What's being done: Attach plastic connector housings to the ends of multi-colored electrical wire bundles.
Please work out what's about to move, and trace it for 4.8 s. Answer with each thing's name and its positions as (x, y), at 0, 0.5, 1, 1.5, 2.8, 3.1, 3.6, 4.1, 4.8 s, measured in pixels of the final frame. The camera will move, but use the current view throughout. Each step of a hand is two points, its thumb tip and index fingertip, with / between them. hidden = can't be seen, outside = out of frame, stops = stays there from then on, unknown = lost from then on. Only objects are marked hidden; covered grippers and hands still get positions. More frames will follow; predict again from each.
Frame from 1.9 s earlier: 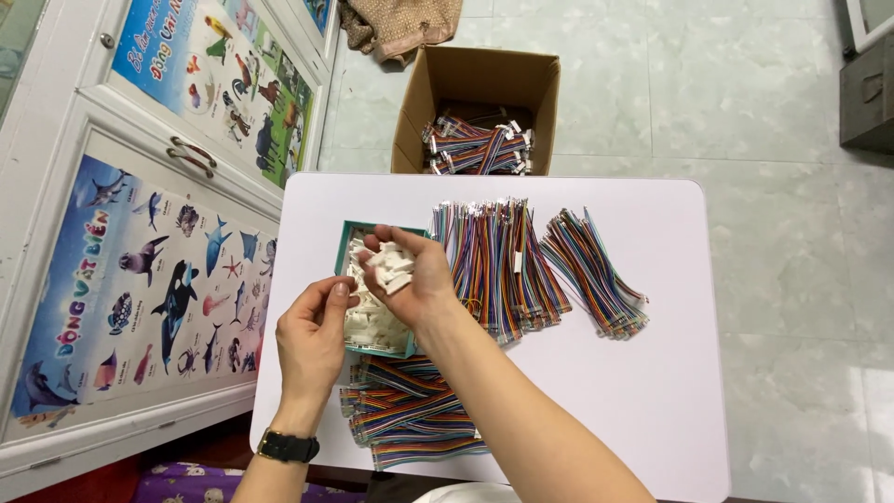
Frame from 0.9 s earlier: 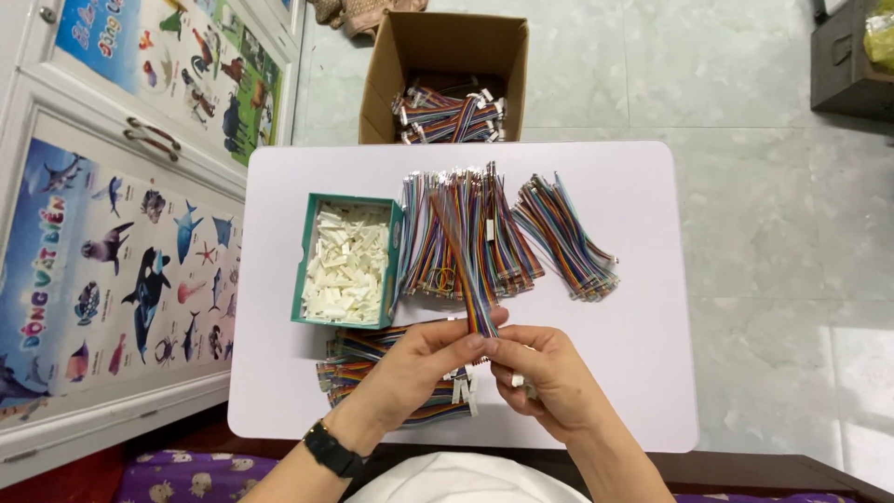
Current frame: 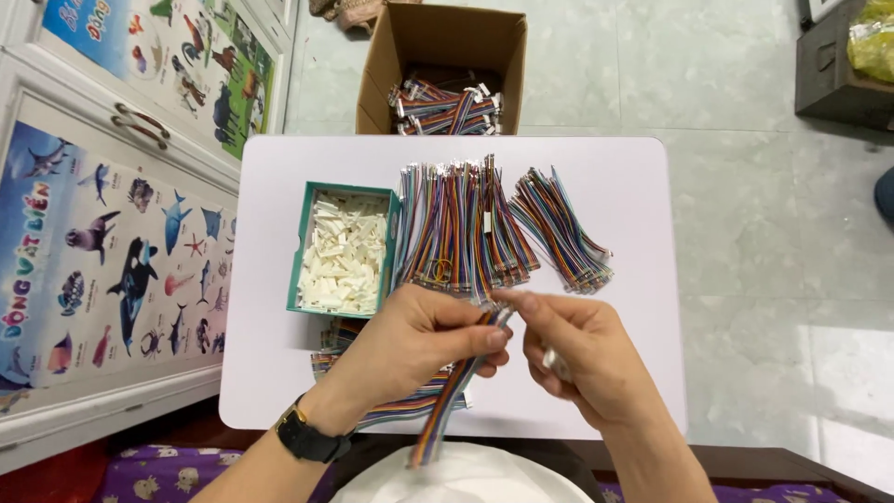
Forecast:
handful of white connector housings: (553, 362) (544, 367) (538, 364) (541, 359) (527, 365) (519, 367) (517, 363) (550, 377) (560, 390)
multi-colored ribbon cable: (451, 390) (443, 402) (443, 395) (443, 396) (433, 397) (428, 413) (426, 398) (426, 398) (421, 404)
left hand: (502, 339)/(499, 354) (499, 348)/(499, 362) (496, 340)/(497, 356) (494, 347)/(503, 356) (486, 337)/(494, 356) (492, 345)/(503, 361) (485, 335)/(497, 340) (493, 370)/(505, 374) (486, 390)/(487, 403)
right hand: (525, 301)/(497, 302) (515, 305)/(513, 344) (506, 310)/(489, 314) (512, 300)/(486, 322) (506, 304)/(478, 317) (499, 309)/(481, 319) (508, 300)/(505, 349) (520, 339)/(494, 324) (522, 377)/(501, 364)

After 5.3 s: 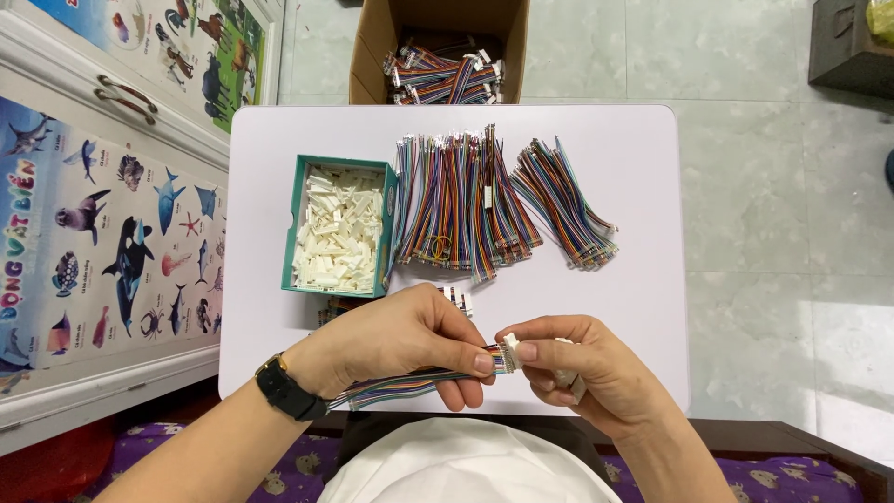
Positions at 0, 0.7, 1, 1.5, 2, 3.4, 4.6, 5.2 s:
handful of white connector housings: (567, 370) (569, 370) (568, 368) (568, 368) (566, 368) (574, 359) (569, 344) (566, 349)

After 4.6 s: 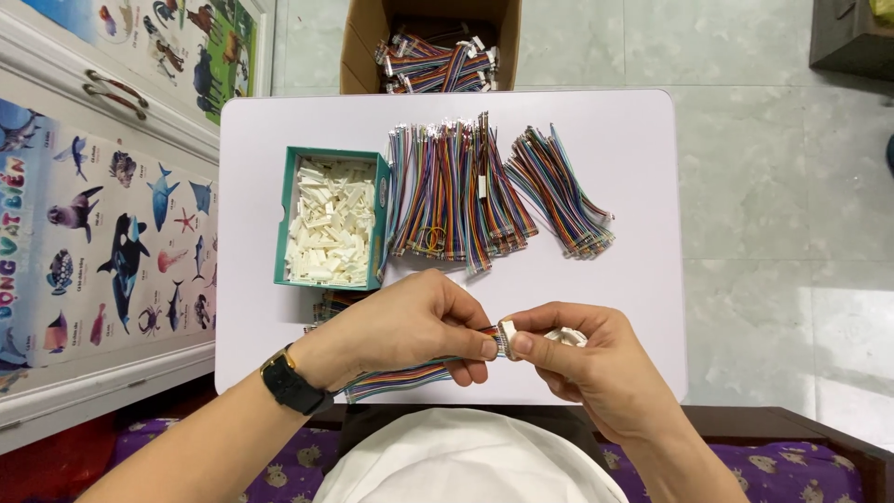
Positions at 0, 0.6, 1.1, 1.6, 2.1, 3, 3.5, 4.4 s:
handful of white connector housings: (566, 340) (563, 344) (576, 333) (568, 334) (561, 319) (568, 341) (562, 339) (568, 310)
multi-colored ribbon cable: (422, 366) (420, 377) (424, 371) (424, 348) (426, 321) (435, 307) (427, 310) hidden
white connector housing: (508, 340) (507, 339) (515, 331) (511, 327) (511, 308) (517, 308) (511, 305) hidden
left hand: (489, 354)/(489, 364) (487, 349)/(487, 369) (491, 321)/(499, 337) (489, 339)/(494, 347) (491, 313)/(486, 329) (498, 340)/(482, 306) (488, 329)/(479, 330) (401, 348)/(409, 287)
right hand: (516, 344)/(508, 333) (512, 348)/(505, 338) (523, 333)/(510, 321) (521, 334)/(512, 322) (516, 317)/(512, 306) (527, 310)/(520, 301) (522, 306)/(513, 298) (576, 274)/(560, 268)

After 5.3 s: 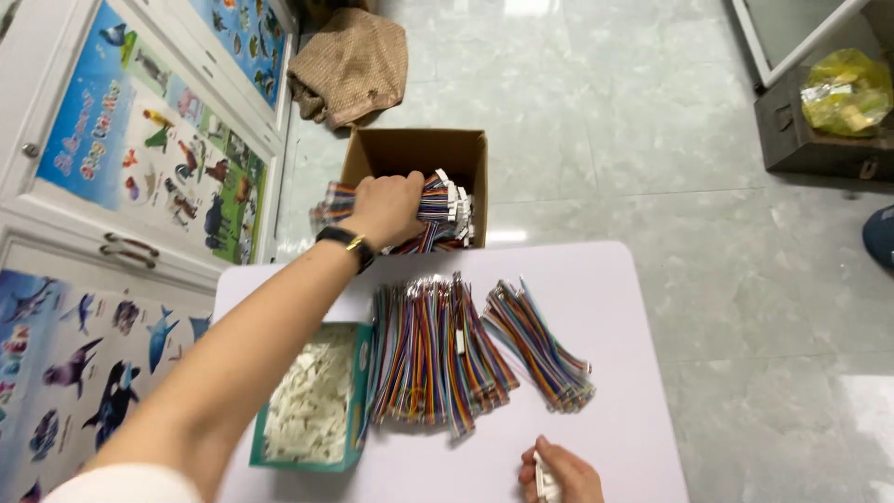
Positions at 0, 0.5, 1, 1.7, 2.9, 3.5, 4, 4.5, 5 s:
handful of white connector housings: (545, 479) (540, 483) (567, 448) (523, 409) (538, 446) (536, 452) (566, 456) (575, 448) (569, 458)
bunch of ribbon cables with white connectors: (398, 207) (458, 193) stops
multi-colored ribbon cable: hidden hidden hidden (499, 332) (471, 363) (464, 373) (474, 426) (487, 477) (483, 478)
left hand: (416, 225)/(409, 194) (455, 312)/(477, 358) unknown
right hand: (543, 444)/(527, 457) (537, 456)/(522, 468) (567, 400)/(543, 417) (510, 372)/(503, 392) (494, 440)/(493, 452) (492, 447)/(495, 462) (525, 461)/(505, 448) (539, 400)/(514, 405) (532, 402)/(515, 410)

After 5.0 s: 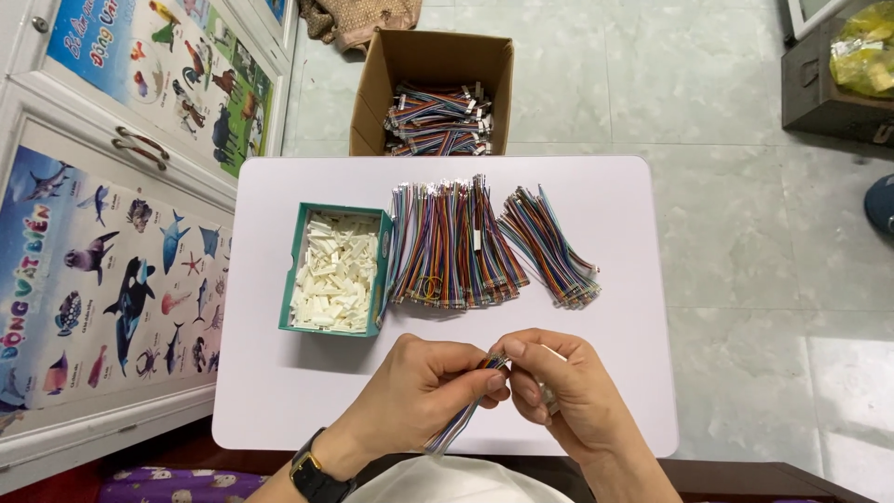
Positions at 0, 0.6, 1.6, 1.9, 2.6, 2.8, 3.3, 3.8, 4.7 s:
handful of white connector housings: (546, 398) (541, 401) (540, 398) (536, 390) (530, 373) (527, 385) (551, 391) (551, 392) (534, 360)
multi-colored ribbon cable: (461, 415) (459, 416) (450, 411) (450, 406) (435, 399) (433, 393) (424, 386) (421, 382) (418, 368)
left hand: (494, 381)/(505, 388) (488, 377)/(499, 382) (482, 367)/(493, 370) (487, 364)/(500, 378) (483, 370)/(497, 367) (485, 364)/(499, 361) (492, 370)/(497, 376) (485, 372)/(487, 379) (488, 370)/(479, 380)
right hand: (512, 346)/(496, 354) (512, 344)/(486, 356) (502, 344)/(476, 349) (498, 335)/(491, 350) (501, 349)/(495, 335) (501, 349)/(483, 341) (513, 357)/(497, 349) (515, 361)/(499, 352) (496, 366)/(494, 357)

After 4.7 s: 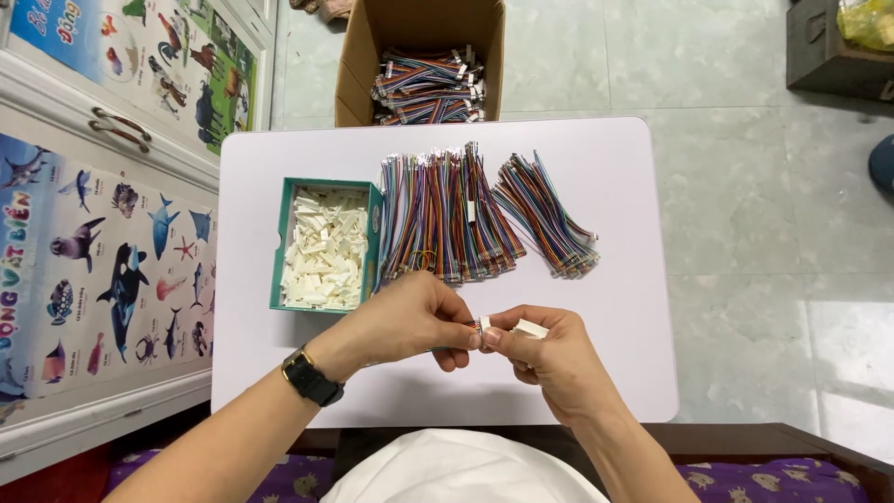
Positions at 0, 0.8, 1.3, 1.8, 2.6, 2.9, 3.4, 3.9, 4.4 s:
handful of white connector housings: (529, 333) (537, 324) (533, 323) (529, 327) (531, 339) (522, 338) (522, 340) (505, 336) (522, 378)
multi-colored ribbon cable: (411, 345) (416, 343) (415, 329) (411, 334) (411, 346) (406, 350) (434, 355) stops
multi-colored ribbon cable: hidden hidden hidden hidden hidden hidden hidden (463, 235) (449, 303)
left hand: (482, 344)/(473, 354) (476, 334)/(472, 352) (468, 334)/(461, 342) (467, 327)/(465, 343) (469, 336)/(467, 353) (466, 337)/(461, 347) (452, 268)/(457, 257) (469, 295)/(465, 276) (423, 226)/(446, 222)
right hand: (491, 341)/(488, 331) (500, 330)/(493, 321) (494, 327)/(488, 321) (492, 333)/(489, 326) (493, 340)/(487, 336) (485, 339)/(482, 337) (510, 297)/(498, 315) (478, 291)/(474, 305) (474, 373)/(463, 380)

